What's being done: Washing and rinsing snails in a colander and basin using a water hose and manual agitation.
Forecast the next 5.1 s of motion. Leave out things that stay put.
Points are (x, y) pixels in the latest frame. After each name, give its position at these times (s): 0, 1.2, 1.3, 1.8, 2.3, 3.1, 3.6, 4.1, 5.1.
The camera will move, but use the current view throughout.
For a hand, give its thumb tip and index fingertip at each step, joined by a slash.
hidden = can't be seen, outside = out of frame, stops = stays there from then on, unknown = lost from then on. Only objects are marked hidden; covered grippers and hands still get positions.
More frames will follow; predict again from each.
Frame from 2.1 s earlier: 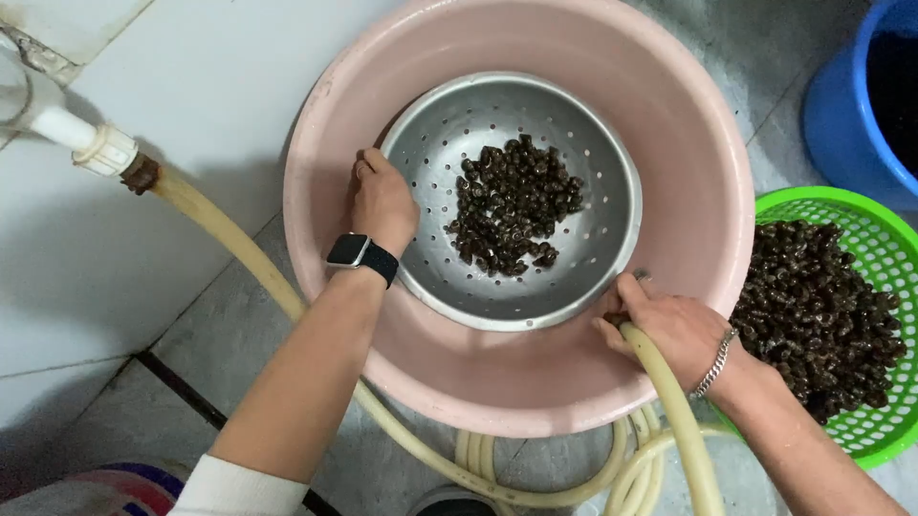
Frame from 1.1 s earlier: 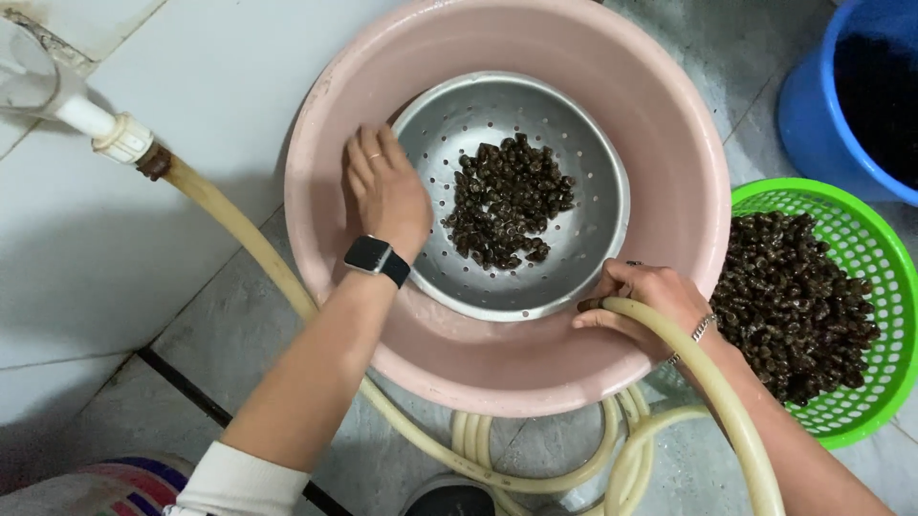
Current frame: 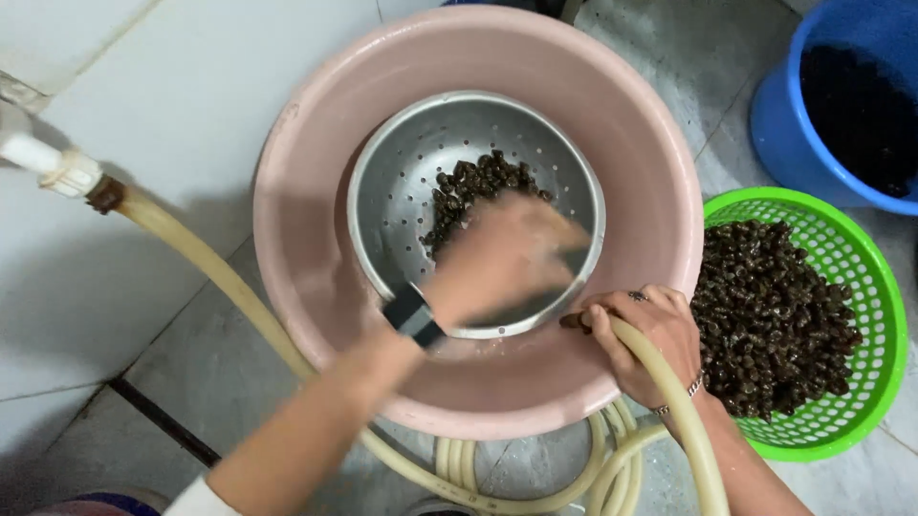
small pile of dark snails: (479, 193) (479, 230) (474, 222) (469, 225) (479, 229) (476, 228) (479, 227) (484, 226) (490, 224)
left hand: (575, 275)/(583, 242) (373, 186)/(368, 157) (366, 188)/(347, 146) (366, 192)/(356, 151) (376, 191)/(367, 160) (376, 191)/(366, 156) (434, 186)/(439, 189) (446, 274)/(443, 274) (472, 270)/(475, 259)

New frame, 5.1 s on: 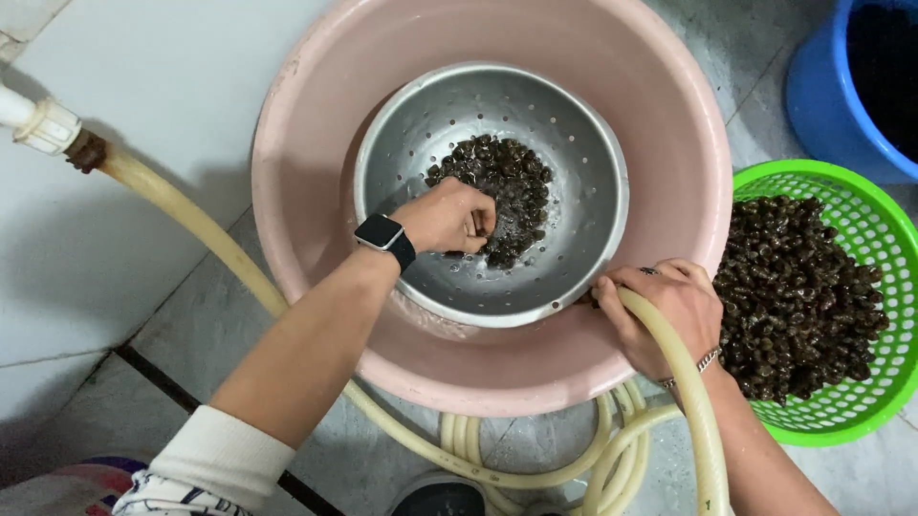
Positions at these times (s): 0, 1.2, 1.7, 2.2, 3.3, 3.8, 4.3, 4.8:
yellow rubber water hose: (681, 361) (670, 358) (722, 333) stops
small pile of dark snails: (502, 195) (501, 194) (483, 186) (485, 208) (503, 206) stops
left hand: (481, 243)/(485, 232) (458, 137)/(468, 117) (371, 124)/(370, 111) (377, 133)/(377, 120) (477, 211)/(474, 196) (481, 179)/(464, 172) (486, 179)/(468, 174) (474, 225)/(463, 213)
right hand: (604, 282)/(606, 290) (596, 291)/(599, 292) (624, 267)/(634, 277) (630, 269)/(647, 275) (632, 261)/(650, 271) stops

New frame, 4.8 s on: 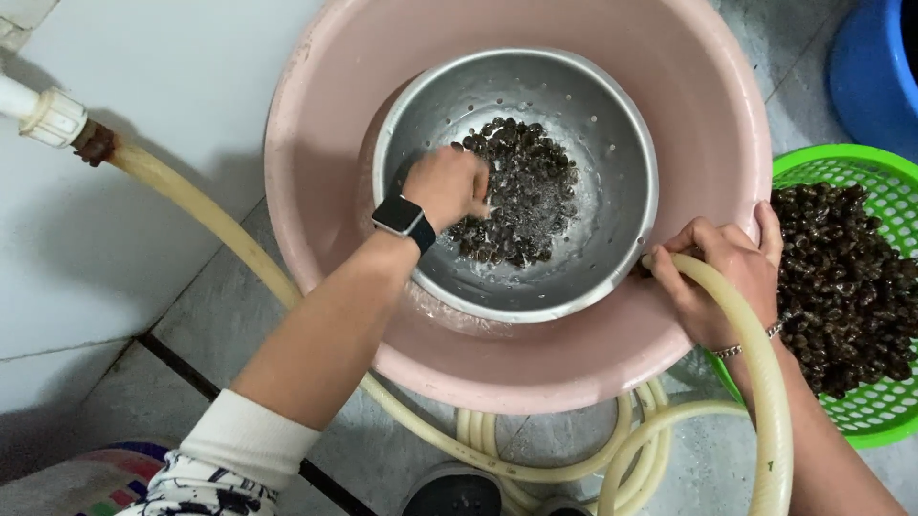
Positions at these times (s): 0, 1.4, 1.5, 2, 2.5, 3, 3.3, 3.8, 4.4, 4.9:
left hand: (491, 215)/(479, 202) (466, 139)/(458, 144) (465, 140)/(450, 133) (482, 156)/(478, 146) (481, 137)/(474, 129) (483, 146)/(474, 140) (481, 161)/(472, 145) (499, 139)/(501, 131) (498, 127)/(478, 127) (501, 127)/(483, 126)

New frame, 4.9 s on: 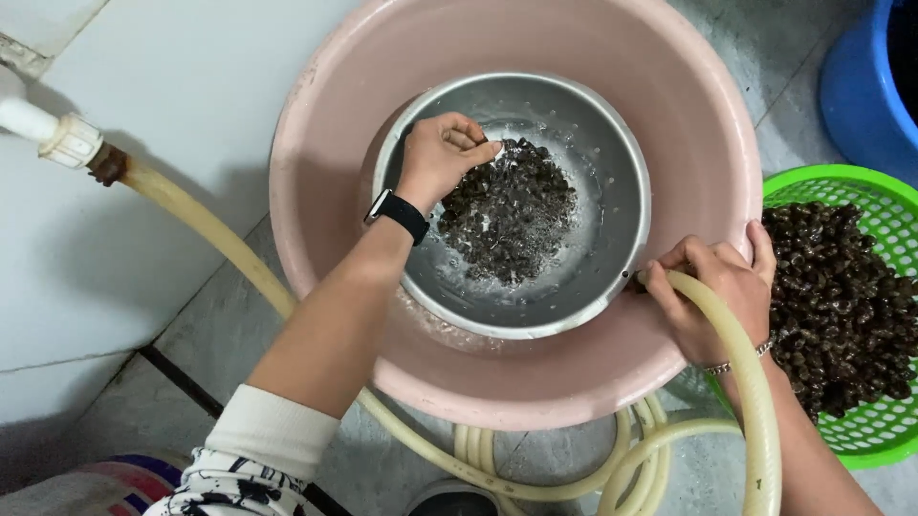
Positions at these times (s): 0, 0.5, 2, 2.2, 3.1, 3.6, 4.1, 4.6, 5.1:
small pile of dark snails: (508, 209) (532, 190) (491, 199) (492, 200) (499, 201) stops
left hand: (500, 146)/(482, 146) (544, 296)/(547, 247) (386, 137)/(386, 116) (394, 140)/(394, 116) (418, 154)/(458, 147) (446, 153)/(464, 151) (461, 175)/(476, 173) (460, 128)/(494, 110) (471, 136)/(483, 135)

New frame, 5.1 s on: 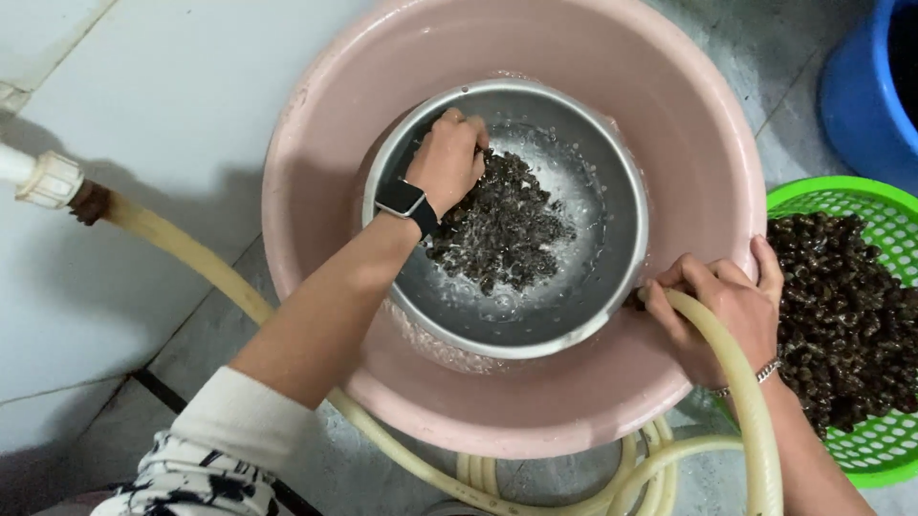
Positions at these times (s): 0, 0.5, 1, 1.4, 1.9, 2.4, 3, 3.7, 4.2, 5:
perforated metal colander: (505, 218) (505, 218) (505, 218) (505, 218) (516, 222) (488, 214) stops
yellow rubber water hose: (736, 365) (738, 365) (740, 367) (739, 367) (736, 369) (733, 373) (685, 397) (672, 380) (647, 355) (667, 400)
small pile of dark snails: (499, 221) (500, 226) (500, 225) (508, 227) (501, 225) (483, 218) (474, 224) stops
left hand: (468, 151)/(480, 150) (475, 188)/(469, 177) (488, 201)/(482, 193) (500, 214)/(492, 204) (428, 152)/(414, 101) (410, 163)/(425, 95) (663, 400)/(715, 399) (631, 436)/(673, 400) (646, 436)/(670, 395) (636, 413)/(679, 403)
right hand: (650, 286)/(666, 299) (651, 287)/(668, 298) (650, 286)/(668, 296) (649, 287)/(671, 298) (652, 287)/(672, 295) (647, 289)/(667, 297) (645, 337)/(623, 319) outside/(521, 465) (546, 480)/(536, 424) (638, 384)/(624, 323)

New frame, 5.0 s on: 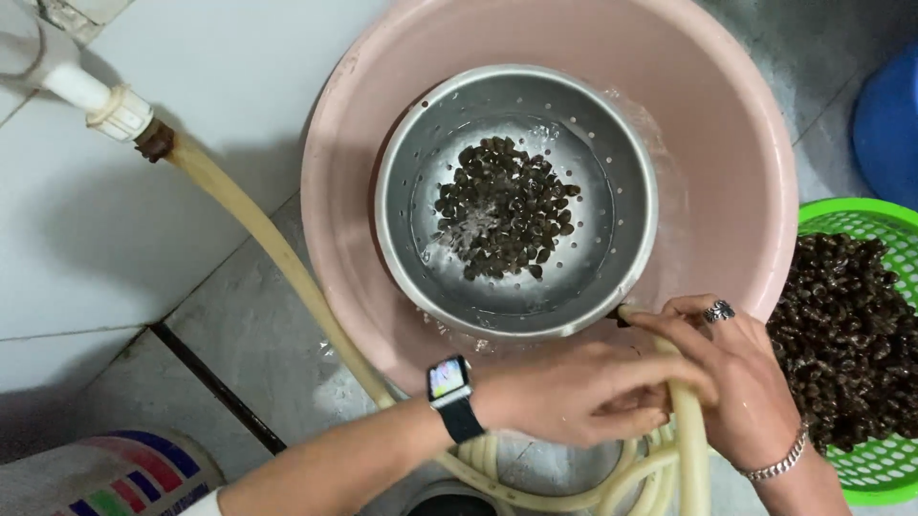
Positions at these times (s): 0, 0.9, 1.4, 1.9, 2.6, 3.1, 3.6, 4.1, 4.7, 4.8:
yellow rubber water hose: (684, 394) (732, 373) (733, 377) (732, 378) (732, 372) (732, 372) (735, 377) stops
small pile of dark snails: (503, 206) (512, 210) (510, 210) (518, 222) (516, 221) (513, 221) (511, 220) (516, 223) stops
left hand: (659, 400)/(703, 394) (410, 154)/(422, 117) (419, 135)/(421, 111) (505, 182)/(531, 192) (506, 188)/(501, 178) (498, 184)/(494, 175) (440, 206)/(448, 198) (459, 245)/(462, 224) (492, 209)/(494, 202) (488, 206)/(495, 200)
right hand: (651, 380)/(644, 319) (682, 320)/(671, 309) stops

